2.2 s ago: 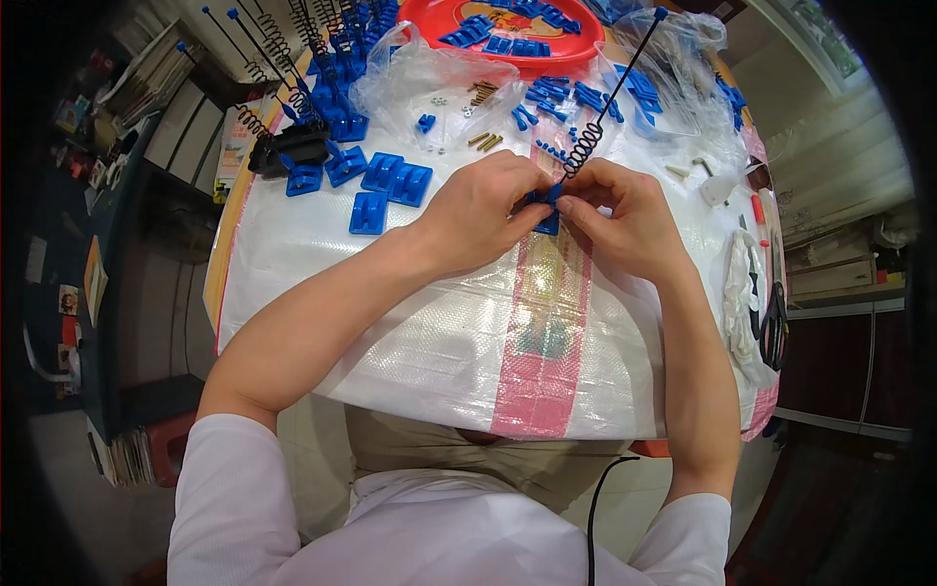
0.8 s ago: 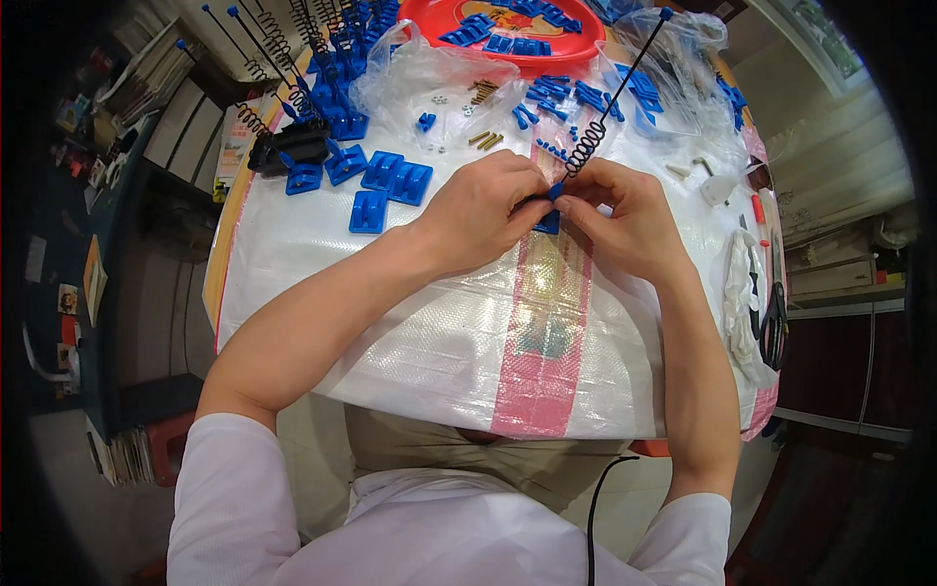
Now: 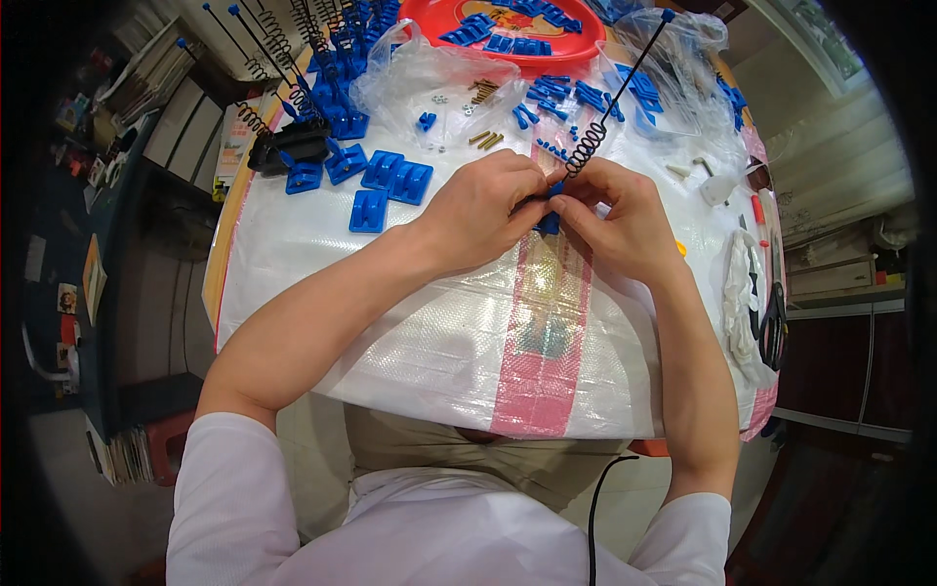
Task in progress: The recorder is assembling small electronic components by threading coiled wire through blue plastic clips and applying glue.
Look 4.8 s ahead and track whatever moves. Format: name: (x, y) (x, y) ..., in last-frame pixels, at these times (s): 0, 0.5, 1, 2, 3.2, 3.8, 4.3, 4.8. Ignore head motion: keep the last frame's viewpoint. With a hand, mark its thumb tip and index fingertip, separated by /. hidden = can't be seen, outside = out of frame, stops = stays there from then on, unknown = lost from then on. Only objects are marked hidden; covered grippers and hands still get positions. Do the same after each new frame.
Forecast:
black coiled wire antenna with blue tip: (603, 117) (603, 118) (603, 116) (608, 116) (573, 85) (587, 55) (617, 62) (602, 55)
blue plastic clip base: (548, 218) (547, 218) (548, 219) (548, 216) (546, 197) (549, 192) stops
left hand: (541, 207)/(540, 193) (542, 207)/(540, 191) (540, 207)/(539, 193) (547, 206)/(547, 190) (543, 184)/(545, 171) (547, 177)/(552, 167) (546, 171)/(555, 158) (546, 170)/(556, 156)
right hand: (558, 204)/(561, 182) (558, 203)/(562, 183) (557, 209)/(562, 185) (562, 198)/(568, 182) (563, 186)/(563, 163) (560, 178)/(559, 158) (558, 173)/(560, 149) (557, 172)/(560, 146)

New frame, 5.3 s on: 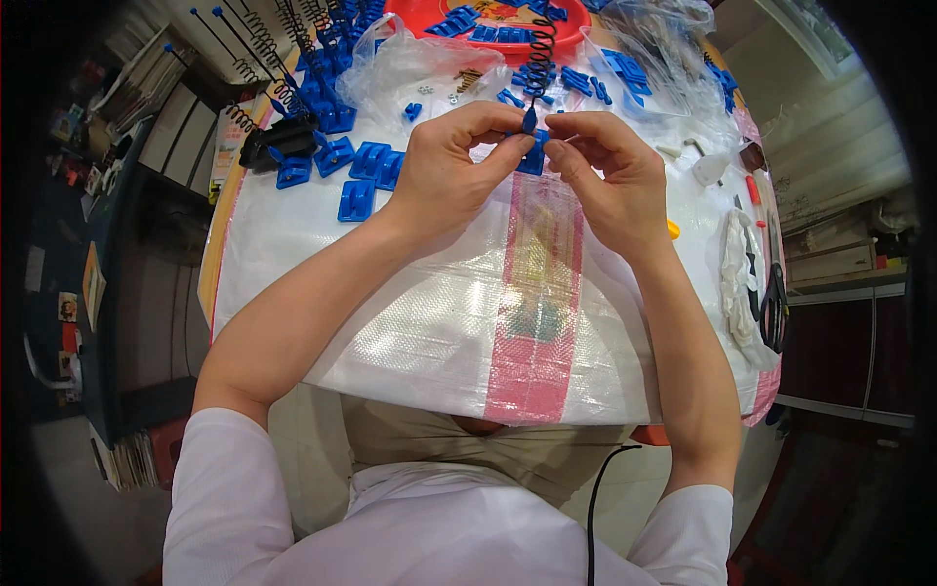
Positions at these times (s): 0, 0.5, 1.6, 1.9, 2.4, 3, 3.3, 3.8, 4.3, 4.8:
black coiled wire antenna with blue tip: (543, 25) (544, 23) (570, 27) (579, 32) (599, 45) (604, 47) stops
blue plastic clip base: (531, 154) (531, 151) (530, 155) (531, 160) (536, 166) (537, 170) stops
left hand: (527, 141)/(536, 129) (525, 141)/(533, 125) (527, 145)/(533, 129) (529, 146)/(536, 132) (534, 153)/(543, 139) stops

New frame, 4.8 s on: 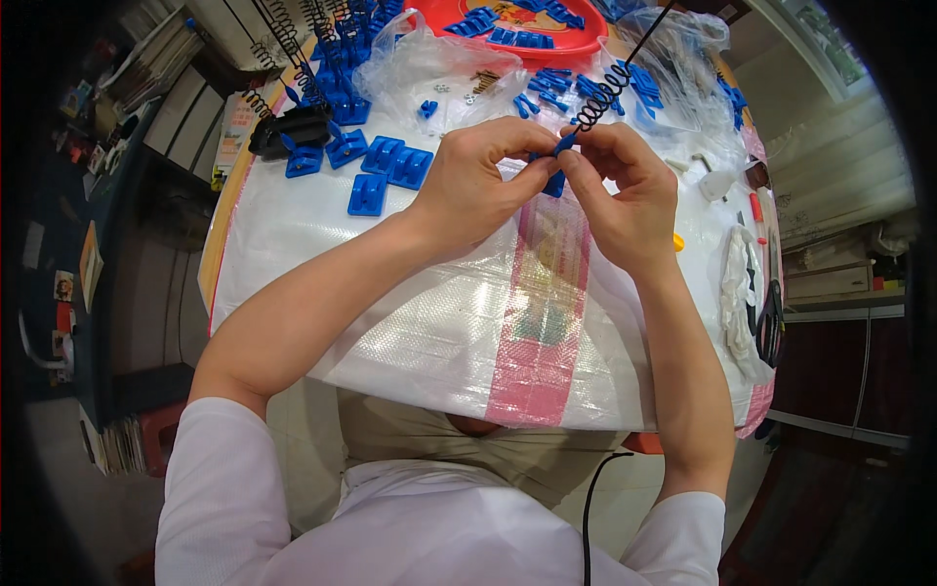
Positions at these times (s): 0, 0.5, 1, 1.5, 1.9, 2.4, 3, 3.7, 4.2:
black coiled wire antenna with blue tip: (627, 62) (619, 63) (623, 93) (609, 103) (610, 110) (560, 101) (558, 89) (536, 78) (529, 60)
blue plastic clip base: (553, 179) (552, 176) (552, 193) (547, 209) (545, 206) stops
left hand: (551, 165)/(560, 153) (548, 164)/(556, 151) (553, 181)/(562, 165) (545, 199)/(555, 177) (549, 185)/(561, 144) (548, 173)/(562, 146) (552, 156)/(559, 145) (546, 150)/(556, 146) (545, 133)/(555, 128)
right hand: (564, 156)/(570, 136) (573, 169)/(569, 133) (558, 169)/(566, 154) (560, 171)/(571, 165) (561, 173)/(567, 160) (562, 170)/(562, 154) (550, 182)/(554, 174) (808, 138)/(797, 144) (701, 185)/(730, 174)

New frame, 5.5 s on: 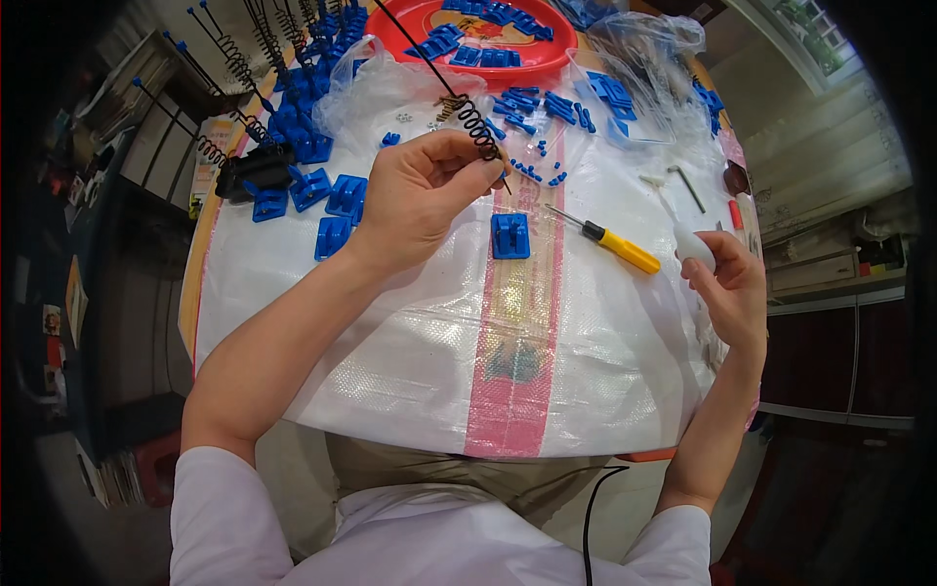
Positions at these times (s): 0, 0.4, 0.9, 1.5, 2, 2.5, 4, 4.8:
black coiled wire antenna with blue tip: (455, 95) (457, 96) (466, 102) (476, 111) (479, 114) hidden (481, 114) hidden
small white glue bottle: (693, 251) (686, 260) (685, 265) (681, 267) stops
left hand: (494, 167)/(504, 158) (495, 169)/(505, 160) (502, 177)/(512, 160) (504, 184)/(515, 169) (505, 186)/(516, 171) unknown
right hand: (686, 263)/(688, 242) (678, 280)/(686, 251) stops

